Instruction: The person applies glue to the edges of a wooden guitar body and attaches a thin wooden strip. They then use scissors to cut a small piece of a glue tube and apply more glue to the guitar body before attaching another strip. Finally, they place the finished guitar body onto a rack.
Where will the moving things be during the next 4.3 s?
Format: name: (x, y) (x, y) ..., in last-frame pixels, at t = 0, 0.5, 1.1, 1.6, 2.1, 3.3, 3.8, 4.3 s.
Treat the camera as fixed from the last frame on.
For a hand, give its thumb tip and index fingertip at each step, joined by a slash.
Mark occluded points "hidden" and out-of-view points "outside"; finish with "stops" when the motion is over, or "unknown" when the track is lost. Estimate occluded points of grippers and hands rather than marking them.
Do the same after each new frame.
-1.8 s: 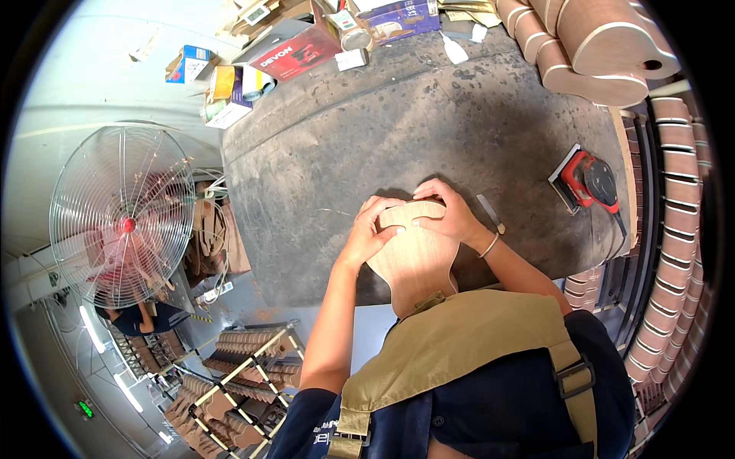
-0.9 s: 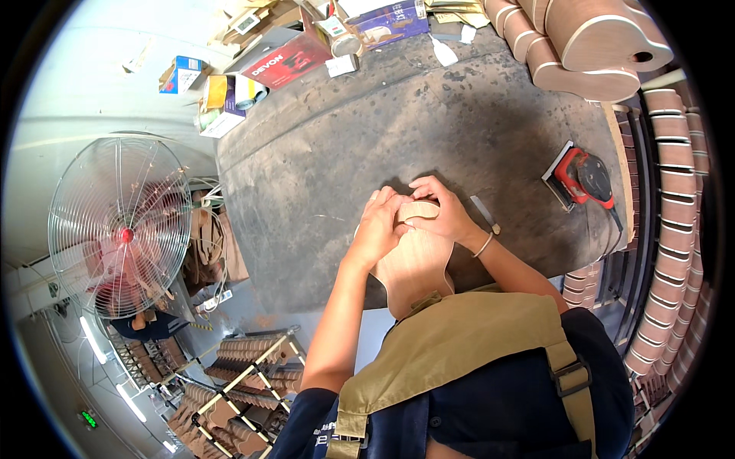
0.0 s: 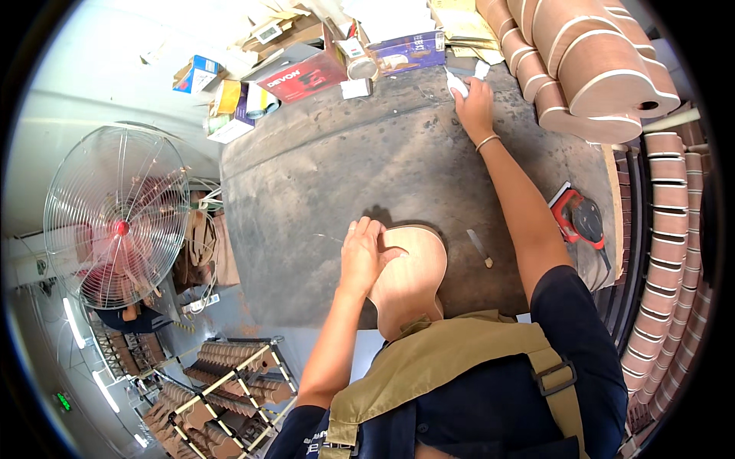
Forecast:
wooden guitar body: (407, 278) (407, 277) (401, 266) (392, 269) (391, 270) (392, 271) (392, 271) (384, 259)
small white glue bottle: (457, 86) (453, 118) (433, 244) (404, 266) (388, 269) (391, 261) (394, 259) (398, 244)
left hand: (403, 253)/(382, 236) (405, 249)/(397, 226) (381, 241)/(376, 222) (366, 252)/(357, 226) (364, 253)/(356, 227) (368, 252)/(359, 226) (368, 252)/(360, 225) (360, 233)/(346, 213)
right hand: (452, 89)/(465, 79) (448, 128)/(454, 121) (432, 247)/(436, 237) (410, 261)/(413, 250) (395, 262)/(397, 250) (395, 253)/(399, 241) (395, 249)/(399, 237) (404, 238)/(406, 226)

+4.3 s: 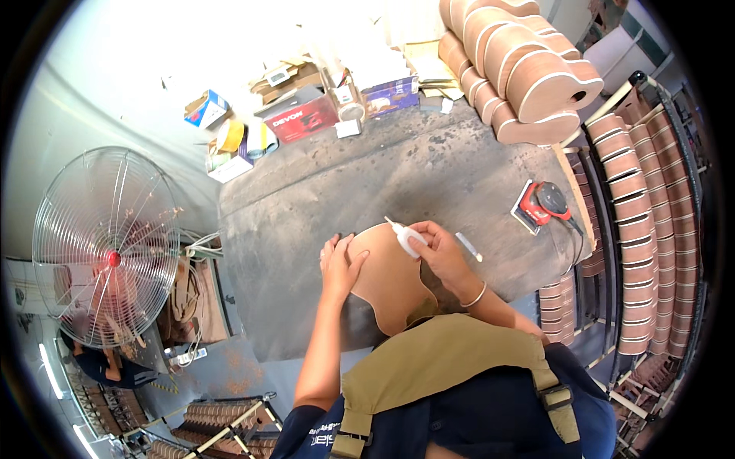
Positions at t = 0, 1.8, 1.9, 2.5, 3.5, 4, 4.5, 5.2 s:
wooden guitar body: (386, 275) (391, 306) (391, 306) hidden hidden hidden hidden hidden
small white glue bottle: (409, 239) (300, 451) outside outside outside outside outside outside
left hand: (363, 251)/(349, 235) outside/(292, 446) outside/(300, 455) outside outside outside outside outside
right hand: (410, 239)/(409, 231) (375, 395)/(367, 397) (375, 405)/(369, 406) outside outside outside outside outside

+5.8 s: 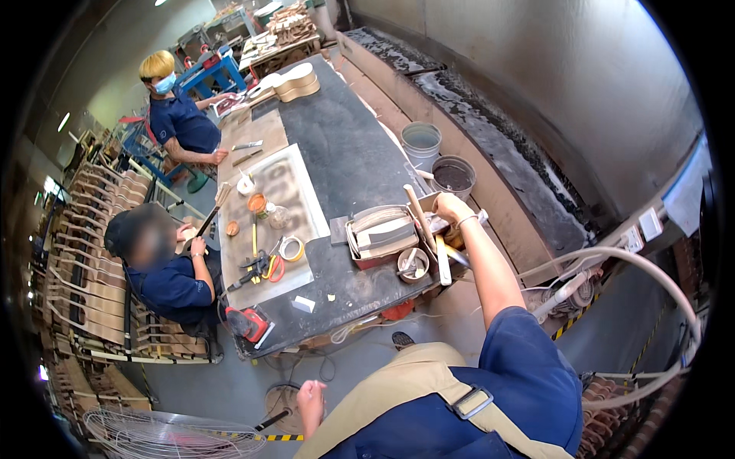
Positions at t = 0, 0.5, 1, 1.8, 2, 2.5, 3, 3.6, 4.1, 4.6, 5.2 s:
small white glue bottle: hidden hidden (339, 337) (313, 386) (312, 401) (311, 407) (281, 383) (272, 366) (283, 327) (323, 251) (336, 258)
red and yellow handled scissors: (273, 264) (273, 264) (273, 264) (273, 264) (273, 264) (273, 264) (273, 264) (283, 259) (293, 275) stops
left hand: (318, 381)/(325, 387) (358, 344)/(356, 348) (354, 335)/(339, 319) (319, 387)/(311, 384) (317, 399)/(311, 398) (315, 404)/(310, 404) (285, 381)/(278, 379) (274, 364)/(268, 362) (287, 330)/(283, 321) (322, 258)/(319, 252) (336, 265)/(332, 257)
right hand: (436, 212)/(436, 212) (439, 226)/(434, 221) (377, 259)/(379, 248) (315, 384)/(318, 375) (319, 392)/(318, 386) (310, 406)/(297, 398) (257, 330)/(262, 326) (287, 289)/(281, 277) (309, 288)/(305, 271) (311, 293)/(310, 275) (312, 293)/(310, 276)

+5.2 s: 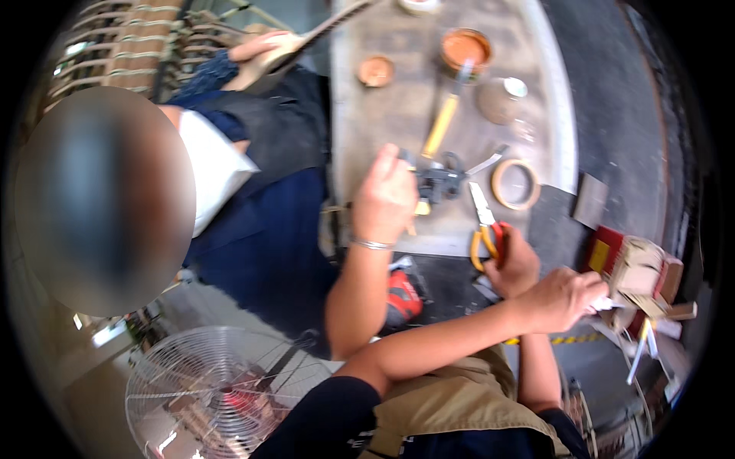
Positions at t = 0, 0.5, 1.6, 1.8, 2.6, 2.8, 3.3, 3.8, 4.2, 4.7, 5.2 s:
small white glue bottle: (597, 303) (592, 276) (586, 280) (587, 277) (580, 251) (572, 236) (565, 240) (567, 243) stops
red and yellow handled scissors: (487, 231) (490, 234) (502, 232) (510, 232) (538, 225) (549, 272) (579, 263) (582, 278) (573, 283) stops
left hand: (589, 309)/(592, 294) (577, 281)/(578, 268) (570, 284)/(572, 275) (571, 280)/(571, 273) (576, 267)/(582, 250) (567, 244)/(574, 225) (566, 248)/(570, 228) (566, 250)/(574, 230) (569, 257)/(589, 233) (565, 257)/(583, 236) (564, 258)/(581, 236)
right hand: (495, 260)/(503, 230) (495, 260)/(508, 241) (495, 256)/(509, 238) (498, 253)/(514, 237) (504, 259)/(524, 245) (520, 269)/(533, 268) (566, 277)/(585, 266) (557, 274)/(579, 278) (536, 282)/(572, 276) (536, 276)/(579, 265) (537, 269)/(575, 265)

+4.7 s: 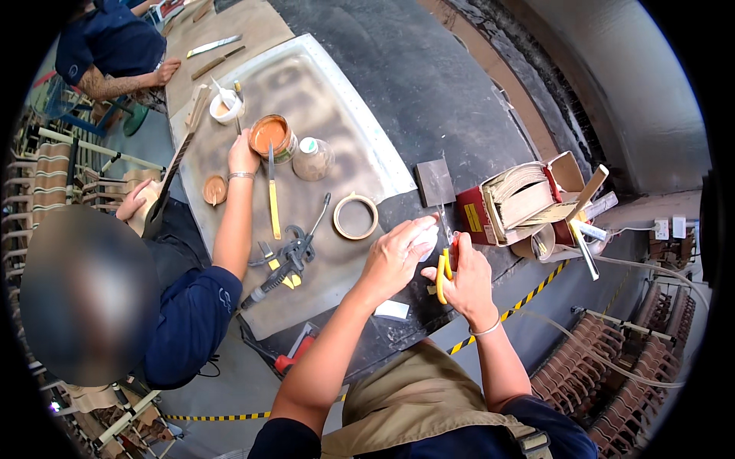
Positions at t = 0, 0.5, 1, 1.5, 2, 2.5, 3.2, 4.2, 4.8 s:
small white glue bottle: (424, 240) (425, 237) (431, 238) (434, 239) (438, 239) (433, 242) hidden (453, 215) (444, 223)
red and yellow handled scissors: (446, 257) (445, 255) (450, 255) (451, 257) (465, 252) (460, 247) (421, 218) stops
left hand: (428, 245)/(432, 218) (429, 246)/(433, 218) (425, 250)/(439, 217) (425, 250)/(442, 221) (436, 253)/(447, 220) (433, 246)/(437, 210) (451, 245)/(457, 226) (460, 225)/(457, 210) (446, 238)/(451, 218)
right hand: (418, 275)/(455, 240) (413, 270)/(451, 242) (429, 255)/(458, 252) (432, 255)/(460, 260) (444, 252)/(465, 259) (445, 249)/(461, 250) (431, 233)/(438, 217) (427, 222)/(428, 202) (437, 226)/(439, 206)

